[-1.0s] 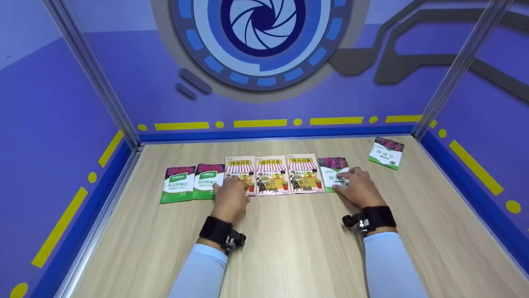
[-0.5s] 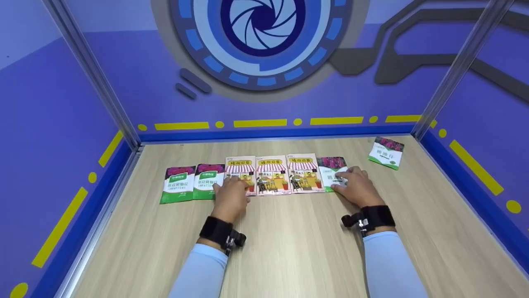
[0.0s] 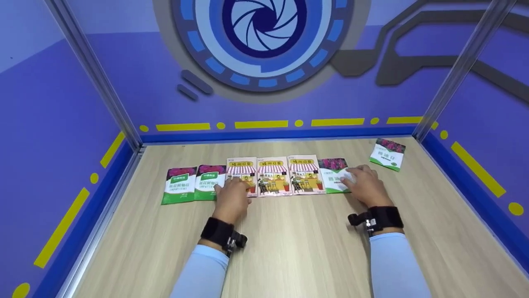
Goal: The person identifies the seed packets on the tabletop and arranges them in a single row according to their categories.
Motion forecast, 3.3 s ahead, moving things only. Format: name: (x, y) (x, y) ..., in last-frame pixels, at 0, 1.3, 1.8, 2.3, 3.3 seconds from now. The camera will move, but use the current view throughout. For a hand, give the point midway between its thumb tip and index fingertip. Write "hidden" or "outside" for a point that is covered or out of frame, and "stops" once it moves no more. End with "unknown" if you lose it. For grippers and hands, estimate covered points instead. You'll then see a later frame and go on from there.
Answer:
white and green seed packet with magenta flowers: (388, 155) (377, 167) (366, 169) stops
right hand: (347, 177) (375, 180) (372, 185) (365, 182) (365, 183)

